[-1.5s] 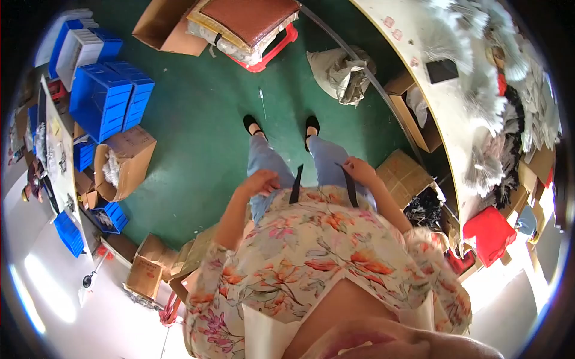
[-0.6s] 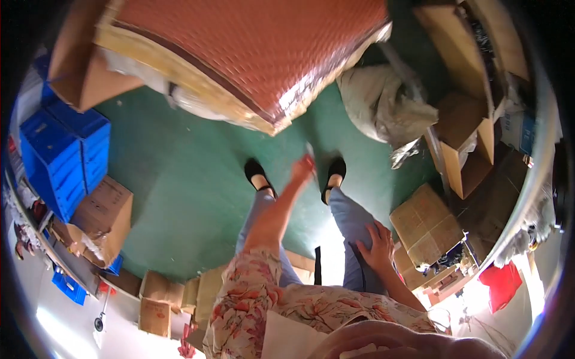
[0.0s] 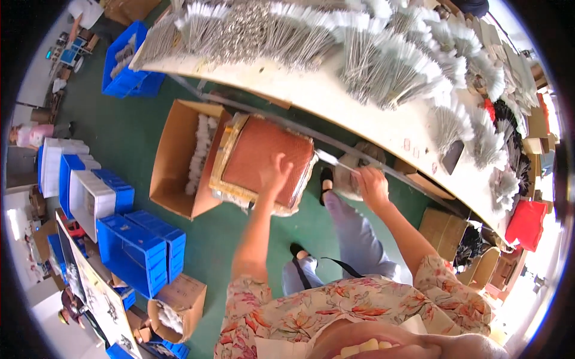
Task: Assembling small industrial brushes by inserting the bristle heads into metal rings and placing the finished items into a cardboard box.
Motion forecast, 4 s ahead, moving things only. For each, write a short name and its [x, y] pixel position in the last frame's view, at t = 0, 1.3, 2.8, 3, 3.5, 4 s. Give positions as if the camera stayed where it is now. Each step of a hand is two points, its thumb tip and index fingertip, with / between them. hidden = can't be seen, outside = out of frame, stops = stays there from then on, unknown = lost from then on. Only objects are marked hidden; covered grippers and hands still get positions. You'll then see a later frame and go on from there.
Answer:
white-bristled wire brush: [331, 160] hidden [243, 32] [252, 30] [271, 29] [310, 51]
left hand: [290, 168]/[280, 157] [202, 128]/[201, 136] [239, 41]/[240, 41] [244, 36]/[248, 36] [266, 32]/[273, 33] [272, 9]/[277, 11]
right hand: [355, 176]/[356, 177] [323, 127]/[329, 129] [247, 61]/[241, 69] [244, 54]/[240, 58] [262, 50]/[263, 51] [297, 73]/[298, 62]

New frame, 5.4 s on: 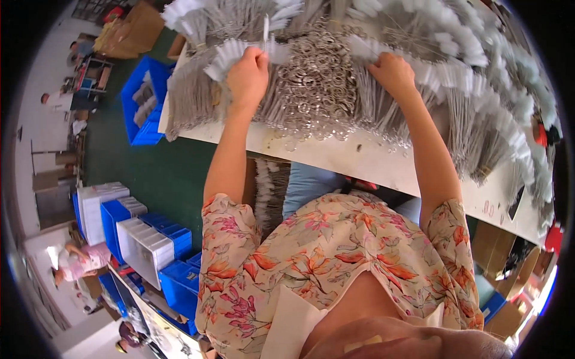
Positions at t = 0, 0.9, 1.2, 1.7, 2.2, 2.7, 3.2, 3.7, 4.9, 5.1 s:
bunch of thin wire brushes: [266, 34] [161, 75] [170, 61] [226, 81] [327, 135] [429, 167] [408, 209] [422, 173] [420, 155] [385, 144]
left hand: [261, 54]/[258, 56] [163, 106]/[162, 107] [168, 73]/[168, 73] [366, 94]/[375, 97] [379, 114]/[380, 107] [387, 155]/[377, 98] [371, 167]/[373, 160] [318, 94]/[312, 97] [362, 139]/[373, 120] [361, 136]/[365, 114]
right hand: [372, 67]/[381, 67] [533, 164]/[531, 164] [513, 152]/[514, 155] [541, 171]/[535, 162] [421, 122]/[410, 111] [399, 147]/[393, 147] [394, 182]/[388, 190] [387, 151]/[387, 149] [379, 155]/[376, 148] [387, 135]/[378, 136]

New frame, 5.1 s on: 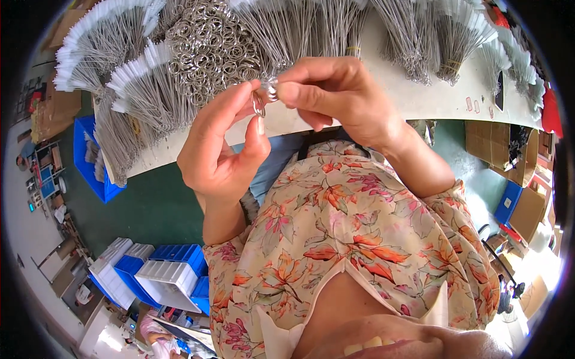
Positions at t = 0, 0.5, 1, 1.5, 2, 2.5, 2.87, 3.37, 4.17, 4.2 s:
bunch of thin wire brushes: [301, 101] [295, 116] [288, 111] [365, 92] [363, 73] stops
metal ring: [258, 103] [266, 113] [258, 101] [281, 108] [298, 114] hidden hidden hidden hidden hidden
left hand: [255, 112]/[238, 84] [257, 119]/[253, 93] [253, 113]/[246, 81] [173, 34]/[175, 27] [137, 24]/[133, 28] [126, 31]/[121, 34] [117, 34]/[113, 37] outside/[122, 3] [145, 0]/[143, 4] outside/[147, 2]
right hand: [285, 94]/[277, 100] [280, 120]/[277, 115] [285, 110]/[278, 104] [322, 114]/[314, 106] outside outside unknown

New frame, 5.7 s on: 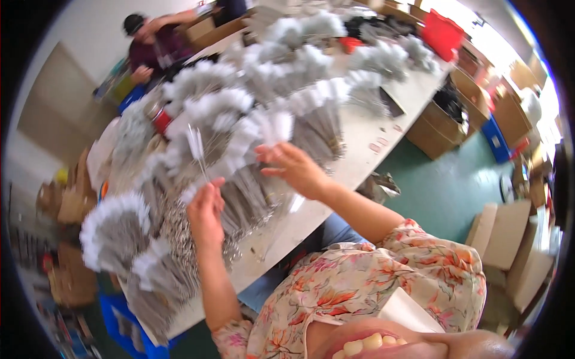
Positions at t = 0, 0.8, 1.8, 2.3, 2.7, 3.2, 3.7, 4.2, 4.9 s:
bunch of thin wire brushes: [286, 220] hidden [282, 223] [286, 238] [269, 259] [259, 264] [264, 256] [262, 257] [269, 213]
metal ring: hidden hidden [252, 261] [238, 267] [231, 261] [225, 254] [230, 246] [230, 246] [211, 264]
bunch of white-bristled wire brushes: [273, 135] [297, 233] [365, 183] [291, 234] [269, 260] [257, 260] [264, 250] [264, 255] [271, 210]
left hand: [209, 183]/[218, 179] [292, 203]/[282, 191] [256, 266]/[253, 266] [239, 272]/[237, 264] [243, 265]/[232, 253] [235, 259]/[224, 247] [233, 249]/[231, 241] [229, 247]/[227, 239] [203, 265]/[206, 258]
right hand: [276, 153]/[267, 157] [296, 166]/[285, 173] [331, 201]/[329, 201] [260, 266]/[257, 264] [258, 255]/[257, 256] [239, 253]/[239, 253] [246, 244]/[244, 246] [247, 244]/[245, 246] [230, 261]/[221, 260]

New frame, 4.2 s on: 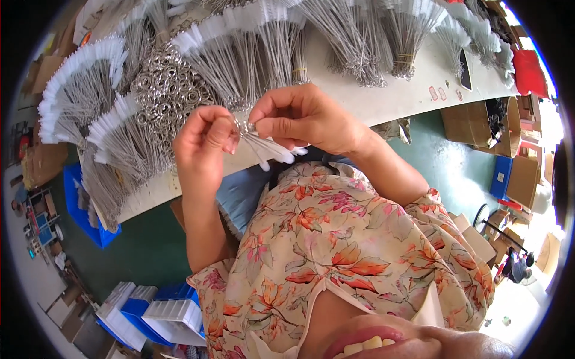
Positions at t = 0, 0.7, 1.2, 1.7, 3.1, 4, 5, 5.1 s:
bunch of thin wire brushes: [270, 148] [303, 93] [243, 104] [340, 129] [356, 163] [241, 246] hidden hidden
metal ring: [241, 126] [195, 144] [227, 129] [254, 118] [302, 135] hidden hidden hidden
bunch of white-bristled wire brushes: [279, 150] [313, 90] [248, 97] [352, 132] [363, 171] [241, 251] hidden hidden
left hand: [230, 120]/[230, 108] [181, 138]/[189, 129] [230, 143]/[226, 132] [254, 118]/[258, 111] [296, 143]/[287, 139] [247, 210]/[246, 218] [224, 268]/[223, 267] [162, 269]/[160, 268]
right hand: [262, 126]/[255, 127] [224, 144]/[211, 139] [227, 145]/[226, 142] [275, 137]/[275, 131] [318, 131]/[313, 143] [273, 139]/[275, 144] [275, 151]/[277, 154] [278, 125]/[281, 129]

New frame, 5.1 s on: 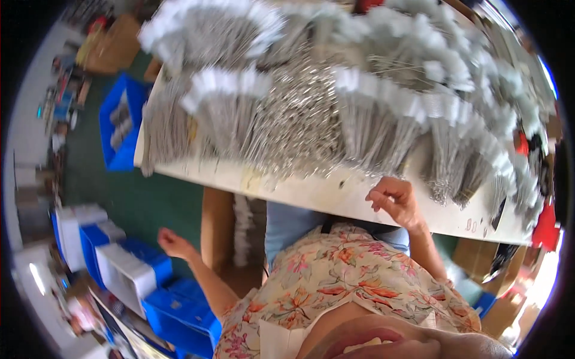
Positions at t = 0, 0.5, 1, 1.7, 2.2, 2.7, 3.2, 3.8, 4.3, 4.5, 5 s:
bunch of white-bristled wire brushes: hidden hidden outside [477, 58] [485, 67] [491, 75] [488, 107] [441, 225] [412, 226] [401, 243] [443, 217]
left hand: [166, 231]/[164, 229] [206, 20]/[199, 19] [156, 26]/[155, 22] [267, 29]/[257, 29] outside [198, 90]/[213, 90] [454, 145]/[460, 140] [381, 222]/[390, 213] [360, 227]/[361, 218] [354, 223]/[352, 215] [319, 172]/[317, 167]
right hand: [373, 197]/[372, 200] [393, 39]/[391, 40] outside [474, 72]/[476, 74] [510, 96]/[514, 98] [493, 83]/[493, 88] [479, 126]/[461, 115] [443, 191]/[433, 196] [371, 213]/[370, 209] [365, 223]/[363, 221] [391, 202]/[393, 202]

